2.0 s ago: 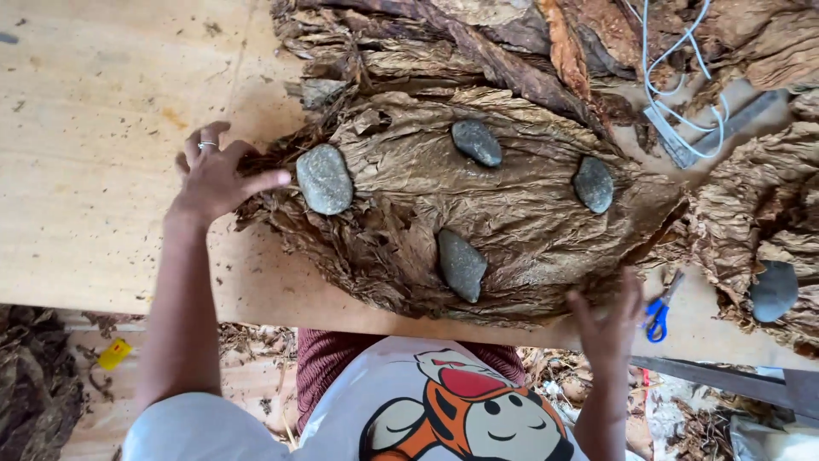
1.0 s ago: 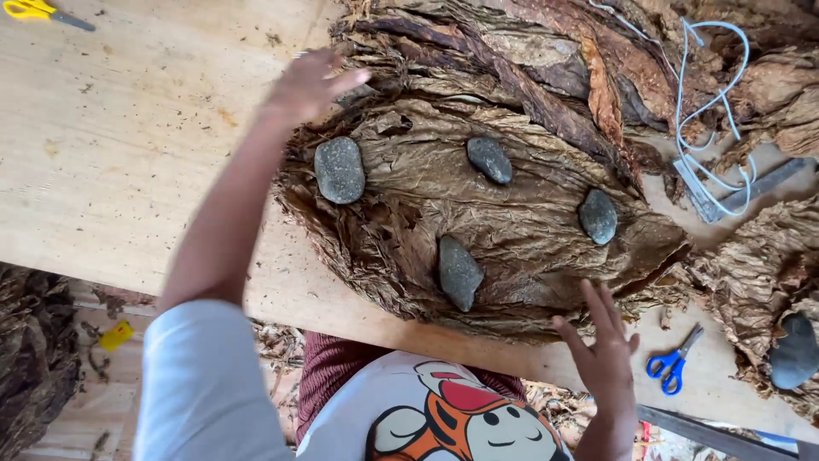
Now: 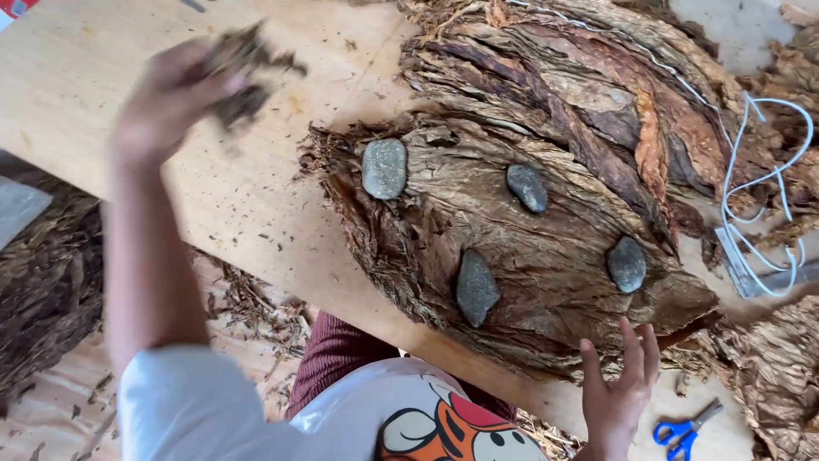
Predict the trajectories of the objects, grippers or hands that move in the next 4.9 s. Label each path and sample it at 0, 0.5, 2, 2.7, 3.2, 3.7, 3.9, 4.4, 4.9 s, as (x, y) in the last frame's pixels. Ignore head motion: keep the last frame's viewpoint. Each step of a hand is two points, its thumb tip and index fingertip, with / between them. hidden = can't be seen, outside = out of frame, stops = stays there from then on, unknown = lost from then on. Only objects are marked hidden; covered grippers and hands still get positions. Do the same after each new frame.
large brown tobacco leaf: (563, 118) (563, 118) (589, 136) (612, 149) (681, 36) (681, 16) (585, 163) (545, 167) (545, 167)
small crumpled tobacco leaf scrap: (243, 70) (213, 294) hidden hidden hidden hidden hidden hidden hidden
left hand: (240, 87)/(243, 86) (206, 226)/(174, 204) (541, 86)/(558, 84) (580, 115)/(591, 115) outside outside (554, 58)/(598, 22) (537, 82)/(521, 53) (514, 52)/(518, 63)
right hand: (584, 344)/(622, 320) (571, 324)/(603, 299) (562, 352)/(598, 327) (567, 354)/(601, 332) (587, 349)/(609, 330) (578, 329)/(598, 305) (560, 297)/(581, 268) (604, 206)/(616, 181) (650, 103)/(657, 67)

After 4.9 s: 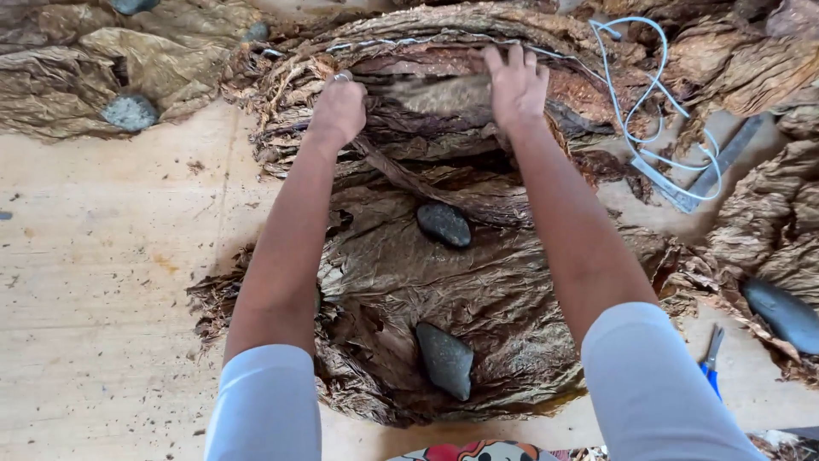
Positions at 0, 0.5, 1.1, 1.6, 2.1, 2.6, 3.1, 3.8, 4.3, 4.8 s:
large brown tobacco leaf: (442, 193) (442, 193) (442, 193) (442, 193) (442, 193) (442, 193) (442, 193) (400, 241) (458, 285) (466, 293)
dark purplish narrow tobacco leaf: (429, 124) (429, 114) (435, 101) (433, 131) (449, 105) (483, 158) (463, 129) (536, 186) stops
left hand: (352, 107)/(363, 115) (339, 117)/(351, 113) (362, 107)/(369, 106) (341, 155)/(353, 151) (325, 142)/(342, 133) (393, 198)/(380, 194) (286, 173)/(285, 174) (226, 222)/(210, 228) (402, 268)/(393, 244) (556, 239)/(547, 242)
right hand: (505, 92)/(493, 57) (498, 39)/(499, 15) (495, 42)/(498, 36) (468, 129)/(467, 135) unknown

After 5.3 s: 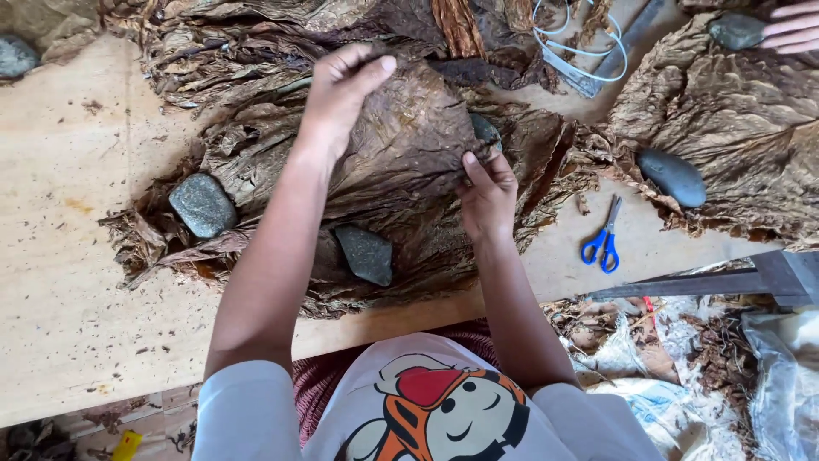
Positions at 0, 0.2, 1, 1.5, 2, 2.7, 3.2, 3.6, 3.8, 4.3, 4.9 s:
large brown tobacco leaf: (390, 154) (388, 149) (385, 201) (442, 189) (449, 201) (463, 221) (465, 215) (468, 210) (467, 210) (437, 172) (454, 157)
left hand: (396, 66)/(392, 61) (372, 33)/(369, 32) (487, 202)/(496, 183) (515, 131)/(515, 133) (542, 138)/(538, 140) (556, 150)/(568, 123) (554, 142)/(572, 133) (523, 128)/(503, 142) (485, 163)/(443, 162) (485, 102)/(487, 88) (477, 46)/(475, 41)
right hand: (468, 157)/(478, 163) (481, 164)/(497, 165) (513, 168)/(510, 169) (532, 172)/(515, 182) (521, 176)/(520, 170) (572, 156)/(567, 154) (582, 156)/(583, 152) (633, 138)/(609, 126) (657, 133)/(637, 122) (500, 166)/(503, 150) (575, 186)/(577, 209)

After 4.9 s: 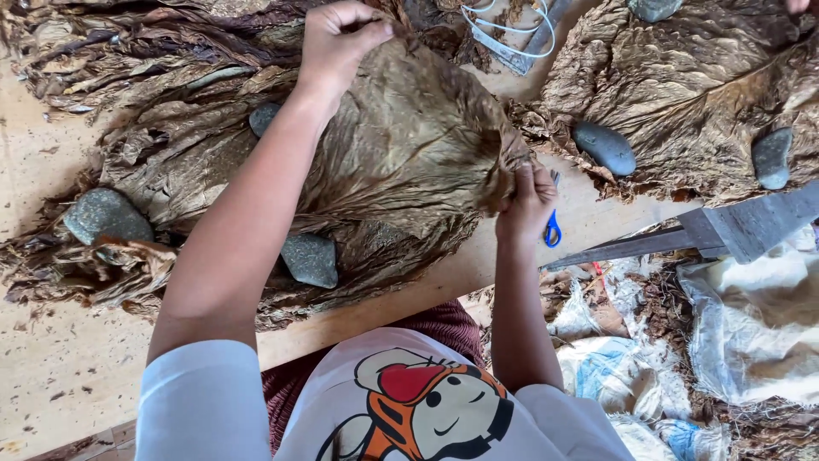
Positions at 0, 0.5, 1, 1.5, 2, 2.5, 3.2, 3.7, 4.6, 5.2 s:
large brown tobacco leaf: (390, 147) (416, 147) (417, 163) (441, 167) (432, 165) (436, 169) (389, 159) (392, 163) (376, 135) (369, 147)
left hand: (399, 28)/(395, 22) (457, 50)/(454, 42) (448, 78)/(451, 49) (511, 99)/(505, 95) (495, 95)/(501, 91) (509, 64)/(499, 76) (398, 79)/(379, 90) (354, 126)/(359, 128) (328, 79)/(334, 40) (395, 112)/(398, 112)
right hand: (514, 167)/(517, 191) (538, 160)/(528, 171) (530, 154)/(534, 173) (558, 159)/(576, 142) (527, 105)/(533, 107) (536, 96)/(531, 107) (487, 135)/(508, 109) (463, 187)/(462, 179) (439, 176)/(444, 167) (436, 141)/(436, 134)

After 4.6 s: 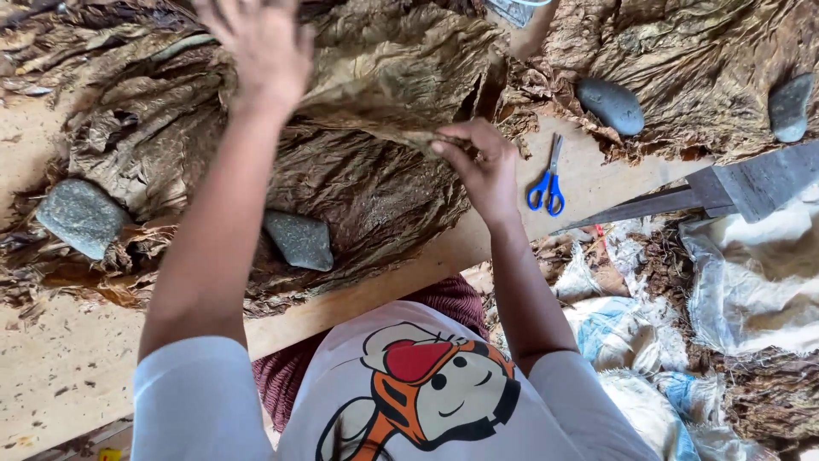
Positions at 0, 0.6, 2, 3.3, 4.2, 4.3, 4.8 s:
large brown tobacco leaf: (365, 102) (358, 117) (301, 141) (276, 120) (306, 115) (305, 112) (318, 112)
left hand: (308, 42)/outside (384, 76)/(387, 75) (395, 79)/(389, 58) (165, 135)/(176, 139) (174, 147)/(147, 135) (166, 149)/(139, 130) (233, 78)/(209, 82)
right hand: (435, 146)/(440, 135) (430, 106)/(430, 99) (435, 76)/(427, 95) (305, 150)/(301, 152) (267, 198)/(247, 162) (265, 201)/(250, 162) (272, 211)/(251, 165)

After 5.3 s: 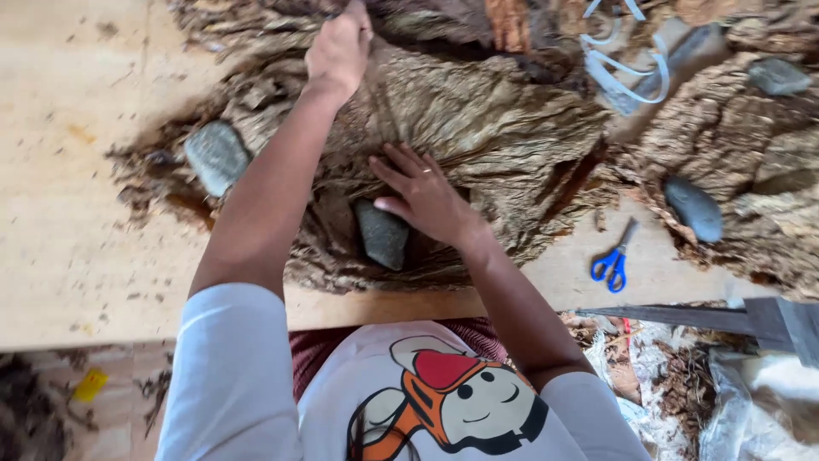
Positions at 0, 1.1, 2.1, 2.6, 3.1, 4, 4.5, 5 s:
light grey speckled oval stone: (216, 158) (216, 158) (216, 158) (216, 158) (221, 163) (219, 67) (223, 154) (209, 163)
large brown tobacco leaf: (429, 122) (389, 163) (404, 161) (398, 155) (377, 167) (408, 157) (387, 142) (363, 168)
left hand: (362, 31)/(365, 36) (267, 237)/(262, 230) (263, 249)/(263, 238) (254, 238)/(254, 220) (240, 222)/(222, 228) (214, 172)/(196, 149) (199, 179)/(167, 140) (223, 254)/(212, 240)
right hand: (375, 202)/(369, 158) (269, 176)/(267, 171) (302, 185)/(290, 174) (295, 189)/(290, 184) (218, 174)/(190, 134) (189, 64)/(190, 29) (199, 175)/(201, 133) (190, 187)/(205, 162)

